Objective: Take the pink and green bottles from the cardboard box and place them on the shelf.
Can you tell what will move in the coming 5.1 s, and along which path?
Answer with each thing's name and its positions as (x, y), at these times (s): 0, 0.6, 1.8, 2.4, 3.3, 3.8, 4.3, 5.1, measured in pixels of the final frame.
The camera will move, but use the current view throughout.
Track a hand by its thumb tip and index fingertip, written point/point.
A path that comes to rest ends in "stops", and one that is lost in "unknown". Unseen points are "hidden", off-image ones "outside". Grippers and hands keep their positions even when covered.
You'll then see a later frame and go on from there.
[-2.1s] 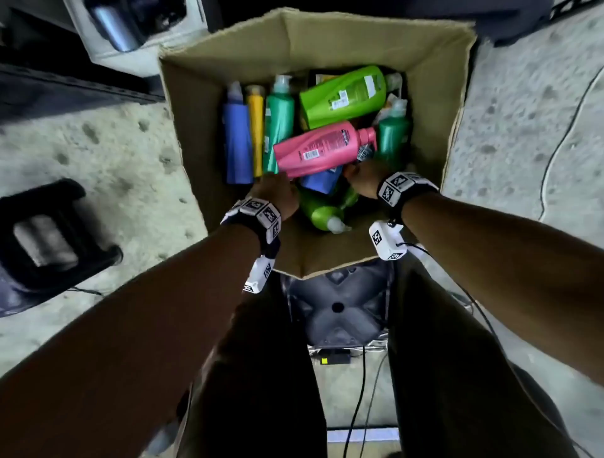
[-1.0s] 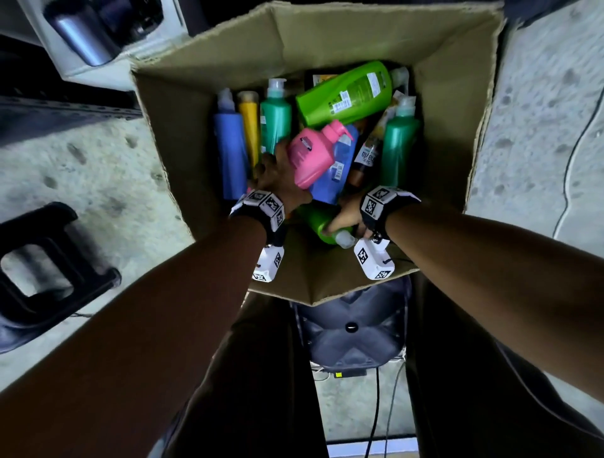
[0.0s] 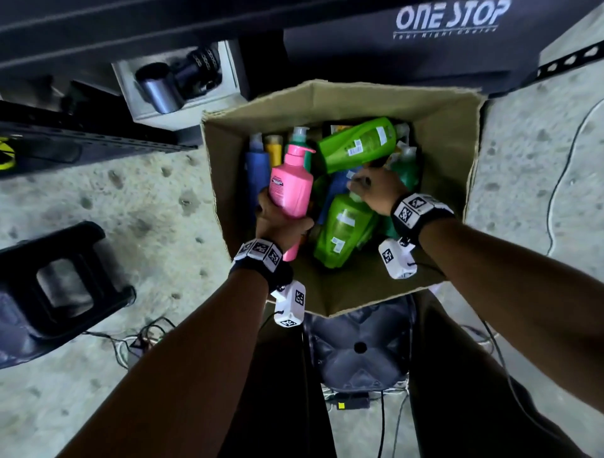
pink pump bottle: (289, 195) (304, 204) (301, 242) (316, 363) hidden hidden hidden hidden
lime green pump bottle: (343, 229) (343, 203) (402, 228) (459, 377) hidden hidden hidden hidden
left hand: (309, 221)/(272, 194) (322, 226)/(287, 199) (328, 253)/(290, 220) (354, 372)/(298, 330) unknown
right hand: (350, 185)/(354, 185) (356, 170)/(389, 165) (384, 214)/(398, 196) (420, 345)/(445, 295) unknown

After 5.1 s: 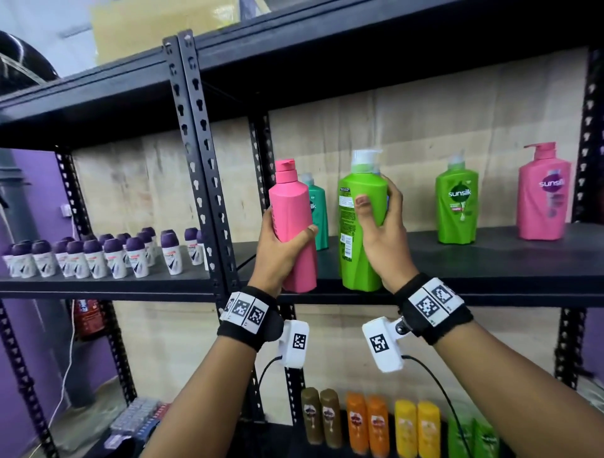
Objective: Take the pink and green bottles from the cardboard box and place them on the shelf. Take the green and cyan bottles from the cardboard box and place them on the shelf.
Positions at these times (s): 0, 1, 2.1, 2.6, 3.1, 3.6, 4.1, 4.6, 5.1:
lime green pump bottle: (361, 227) (336, 223) (332, 222) (332, 222) (332, 222) hidden hidden hidden hidden
left hand: (315, 228)/(288, 209) (312, 224)/(283, 211) (308, 264)/(304, 257) (355, 363)/(353, 370) outside outside outside outside outside
right hand: (363, 196)/(378, 178) (326, 203)/(345, 191) (354, 274)/(351, 266) (385, 375)/(385, 381) outside outside outside outside outside

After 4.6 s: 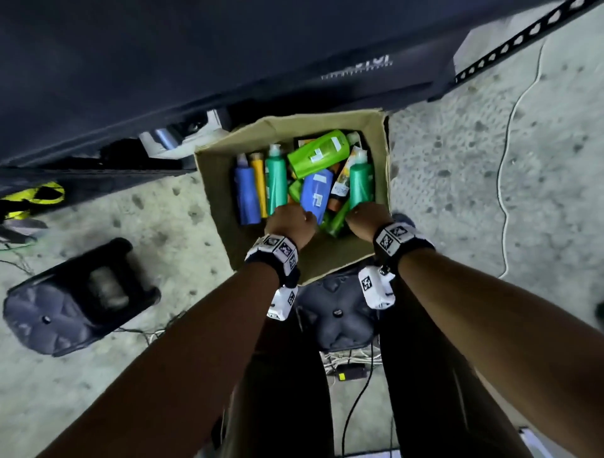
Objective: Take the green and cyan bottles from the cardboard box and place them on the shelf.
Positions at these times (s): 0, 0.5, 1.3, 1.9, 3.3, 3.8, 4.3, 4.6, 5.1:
lime green pump bottle: (319, 154) (325, 149) (327, 148) (295, 191) (284, 282) (267, 284) (123, 125) hidden hidden
cyan pump bottle: (361, 181) (360, 177) (354, 182) (338, 188) (357, 269) (364, 257) (384, 127) hidden hidden
left hand: (310, 213)/(301, 219) (318, 170)/(310, 156) (328, 169)/(313, 140) (306, 202)/(285, 187) (308, 304)/(264, 275) (298, 347)/(232, 293) unknown
right hand: (348, 212)/(352, 218) (345, 188)/(355, 184) (342, 189)/(368, 177) (327, 178)/(336, 170) (339, 275)/(356, 249) (339, 304)/(370, 252) unknown

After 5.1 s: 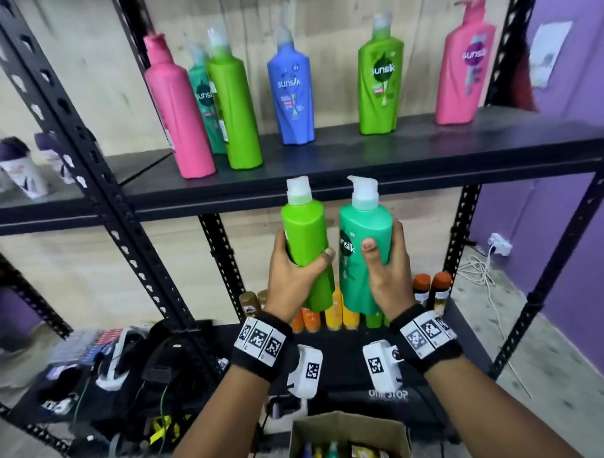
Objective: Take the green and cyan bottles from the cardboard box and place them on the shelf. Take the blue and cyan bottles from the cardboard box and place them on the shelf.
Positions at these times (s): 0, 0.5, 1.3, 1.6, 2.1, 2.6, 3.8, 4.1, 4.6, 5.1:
lime green pump bottle: (308, 247) (279, 140) (289, 123) (290, 119) (289, 115) (290, 128) (290, 128) hidden hidden hidden
cyan pump bottle: (363, 251) (367, 143) (348, 111) (336, 108) (331, 104) (332, 123) (332, 123) hidden hidden hidden
left hand: (329, 251)/(306, 231) (306, 126)/(274, 104) (316, 99)/(288, 81) (315, 96)/(285, 84) (311, 100)/(273, 85) (298, 134)/(273, 111) (318, 372)/(310, 382) (317, 419)/(305, 423) outside outside
right hand: (371, 237)/(374, 217) (386, 97)/(384, 83) (350, 55)/(361, 42) (329, 63)/(346, 49) (327, 63)/(342, 57) (334, 104)/(349, 82) (351, 373)/(352, 382) (353, 420)/(359, 429) outside outside

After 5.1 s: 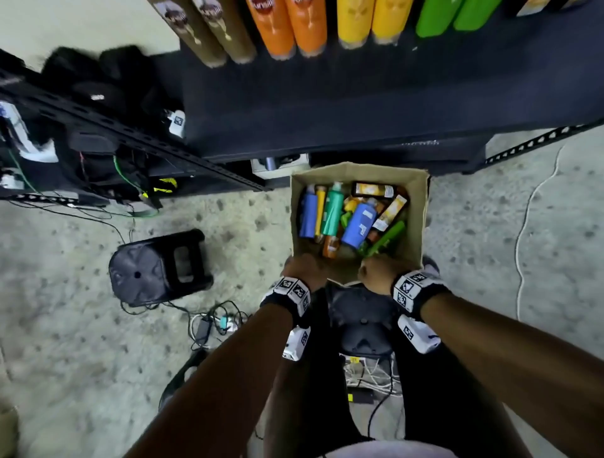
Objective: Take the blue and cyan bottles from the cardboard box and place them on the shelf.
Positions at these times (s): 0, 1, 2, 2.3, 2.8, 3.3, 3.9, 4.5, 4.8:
cyan pump bottle: (332, 210) (332, 210) (341, 210) (353, 223) (372, 246) (390, 271) (416, 288) (548, 234) outside
blue pump bottle: (309, 212) (310, 203) (315, 212) (321, 227) (330, 240) (335, 263) (355, 273) (421, 209) (567, 124)
left hand: (320, 266)/(311, 268) (321, 214)/(301, 205) (325, 223)/(309, 218) (334, 232)/(313, 227) (342, 250)/(324, 242) (351, 271)/(331, 261) (376, 280)/(353, 258) (444, 223)/(406, 181) outside/(546, 56)
right hand: (361, 268)/(372, 280) (337, 216)/(344, 205) (337, 205)/(345, 200) (347, 214)/(352, 210) (363, 236)/(375, 231) (375, 257)/(387, 249) (401, 259)/(413, 253) (546, 184)/(557, 163) outside

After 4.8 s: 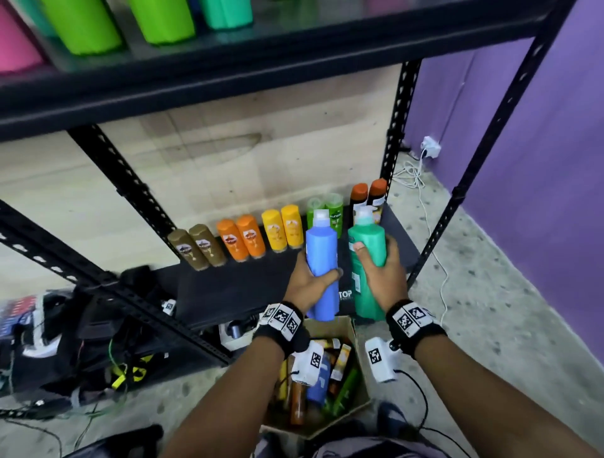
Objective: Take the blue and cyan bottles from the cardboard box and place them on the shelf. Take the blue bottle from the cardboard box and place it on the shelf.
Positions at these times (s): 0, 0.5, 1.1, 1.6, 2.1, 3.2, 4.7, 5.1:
cyan pump bottle: (368, 265) (398, 155) outside outside outside outside hidden hidden
blue pump bottle: (322, 266) (329, 152) outside outside outside outside hidden hidden
left hand: (341, 270)/(320, 251) (356, 160)/(327, 133) outside outside outside outside (284, 361)/(272, 361) (288, 378)/(281, 386)
right hand: (358, 244)/(371, 235) (410, 126)/(423, 113) outside outside outside outside (319, 365)/(326, 377) (326, 380)/(333, 385)

